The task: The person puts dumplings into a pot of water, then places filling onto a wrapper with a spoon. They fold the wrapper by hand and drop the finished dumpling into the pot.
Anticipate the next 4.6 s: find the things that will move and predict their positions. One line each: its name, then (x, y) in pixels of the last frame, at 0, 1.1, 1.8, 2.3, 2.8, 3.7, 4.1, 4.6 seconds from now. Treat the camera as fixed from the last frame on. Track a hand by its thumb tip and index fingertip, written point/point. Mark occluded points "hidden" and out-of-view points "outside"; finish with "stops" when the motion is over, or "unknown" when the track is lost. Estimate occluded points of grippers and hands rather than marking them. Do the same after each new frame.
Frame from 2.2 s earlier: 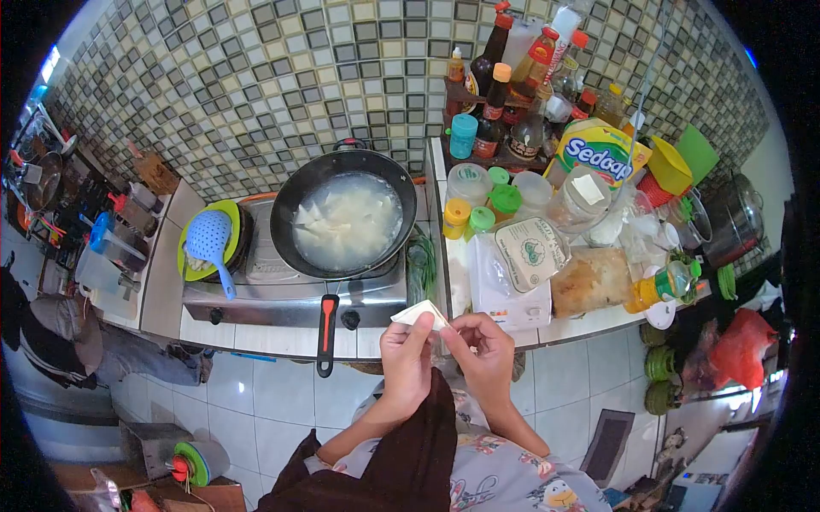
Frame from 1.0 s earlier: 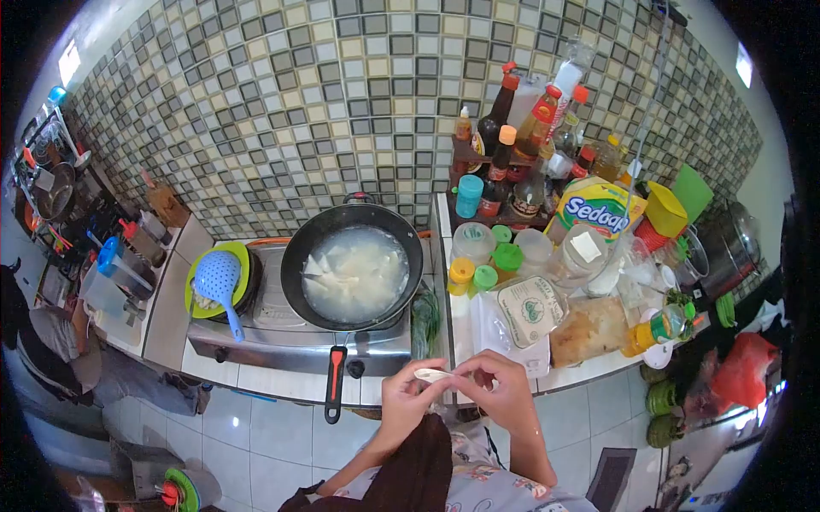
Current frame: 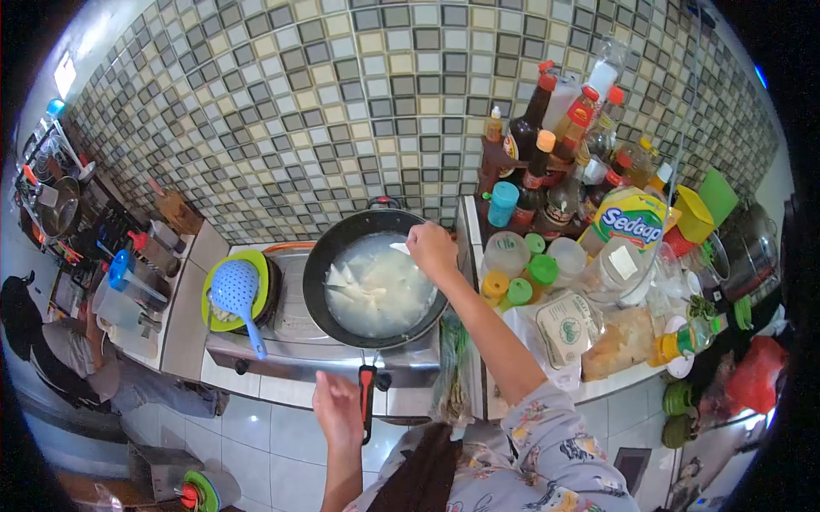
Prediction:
square dumpling wrapper: (623, 262) (623, 262) (621, 258) (641, 251) (583, 404) (636, 331) (645, 324) (645, 326)
left hand: (316, 375)/(334, 393) (374, 368)/(378, 404) (359, 418)/(369, 447) (423, 422)/(435, 439) (585, 398)/(592, 388) (645, 325)/(640, 321) (650, 314)/(645, 312) (648, 310)/(642, 310)
right hand: (411, 242)/(412, 243) (517, 315)/(521, 317) (629, 281)/(632, 277) (663, 258)/(659, 259) (584, 441)/(591, 429) (695, 284)/(697, 289) (697, 273)/(699, 272) (689, 268)/(691, 271)

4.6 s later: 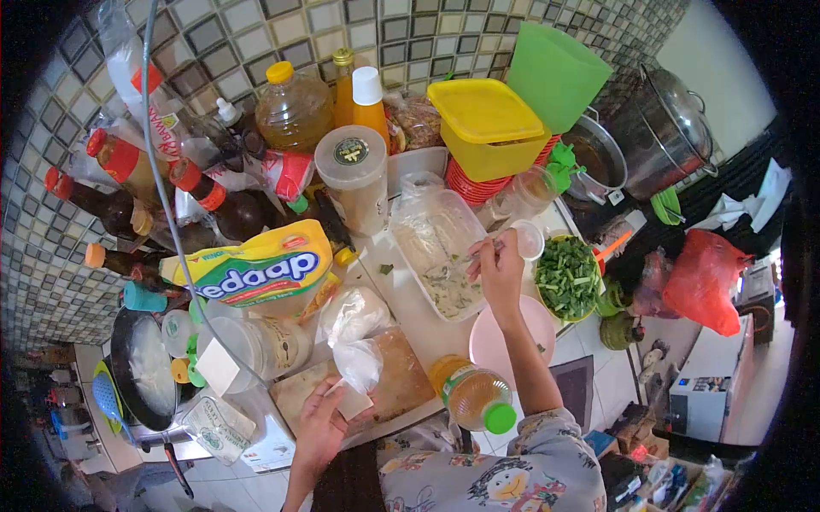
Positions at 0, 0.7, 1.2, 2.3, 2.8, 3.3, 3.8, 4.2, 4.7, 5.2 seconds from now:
square dumpling wrapper: (351, 401) (350, 399) (361, 463) outside outside outside outside outside outside outside
metal spoon: (471, 257) (476, 250) (516, 357) (496, 487) (490, 511) (484, 508) outside (561, 413) (508, 297) (495, 296)
left hand: (336, 389)/(344, 375) (326, 393)/(341, 380) (341, 425)/(368, 411) (347, 499)/(381, 474) (359, 494)/(389, 470) (359, 499)/(394, 478) (361, 511)/(392, 490) (352, 491)/(385, 469) (325, 500)/(360, 470) (338, 502)/(368, 477)
right hand: (486, 242)/(493, 247) (534, 245)/(531, 247) (610, 366)/(610, 361) outside outside outside outside (640, 484)/(634, 475) (529, 318)/(546, 300) (414, 497)/(404, 508)

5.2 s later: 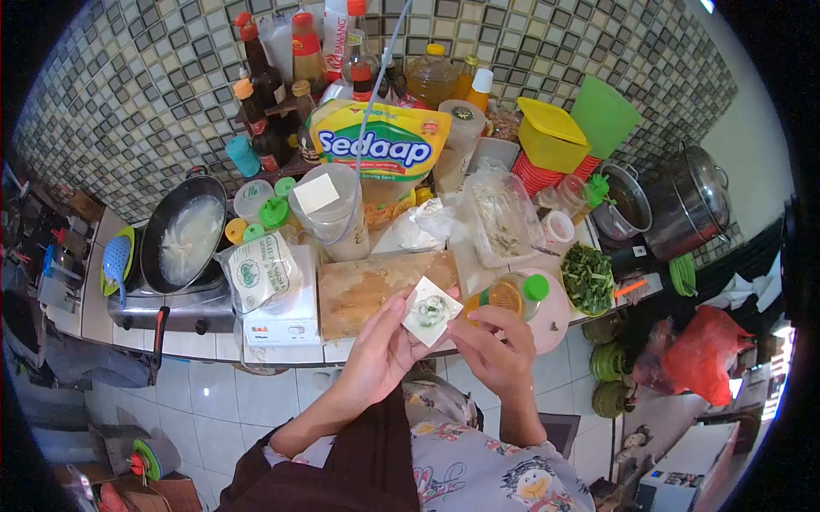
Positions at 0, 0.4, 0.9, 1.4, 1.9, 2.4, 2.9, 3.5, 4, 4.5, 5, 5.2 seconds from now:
square dumpling wrapper: (430, 311) (416, 320) (402, 319) (409, 319) (408, 308) (394, 312) (336, 322) (173, 329) (129, 329) (122, 325) (116, 325) (116, 305)
left hand: (395, 297)/(431, 283) (404, 334)/(423, 296) (414, 331)/(415, 307) (413, 321)/(421, 311) (413, 308)/(421, 301) (399, 309)/(410, 300) (336, 316)/(349, 303) (189, 334)/(179, 304) (142, 341)/(122, 301) (123, 328)/(119, 297) (110, 325)/(113, 304) (103, 313)/(107, 304)
right hand: (454, 339)/(451, 328) (441, 334)/(445, 329) (426, 333)/(449, 316) (421, 328)/(437, 311) (425, 316)/(435, 307) (420, 321)/(424, 313) (362, 326)/(368, 315) (182, 337)/(174, 313) (134, 333)/(131, 324) (125, 329)/(123, 322) (117, 327)/(118, 319) (121, 304)/(121, 299)

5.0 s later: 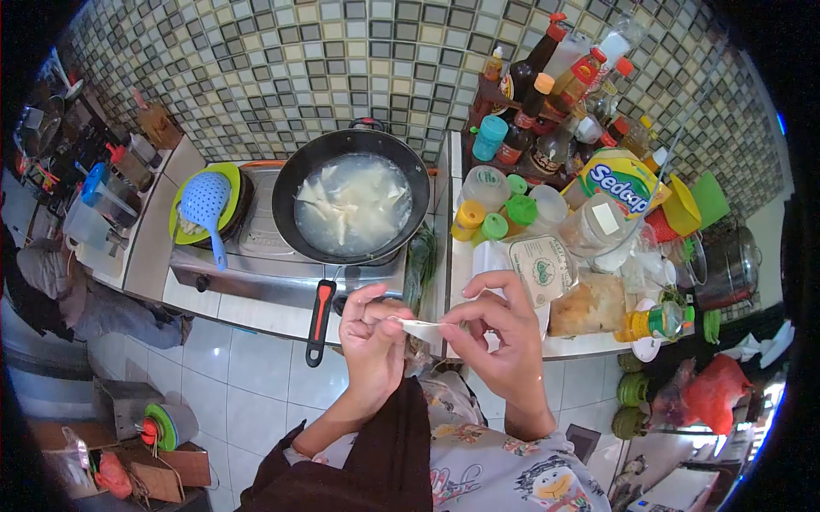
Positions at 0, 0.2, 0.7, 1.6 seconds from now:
square dumpling wrapper: (423, 329) (397, 290) hidden hidden
left hand: (394, 326)/(377, 287) (316, 297)/(315, 279) (220, 283)/(233, 279) (186, 247)/(189, 243)
right hand: (445, 333)/(451, 320) (422, 291)/(426, 284) (410, 194)/(411, 195) (433, 343)/(440, 342)

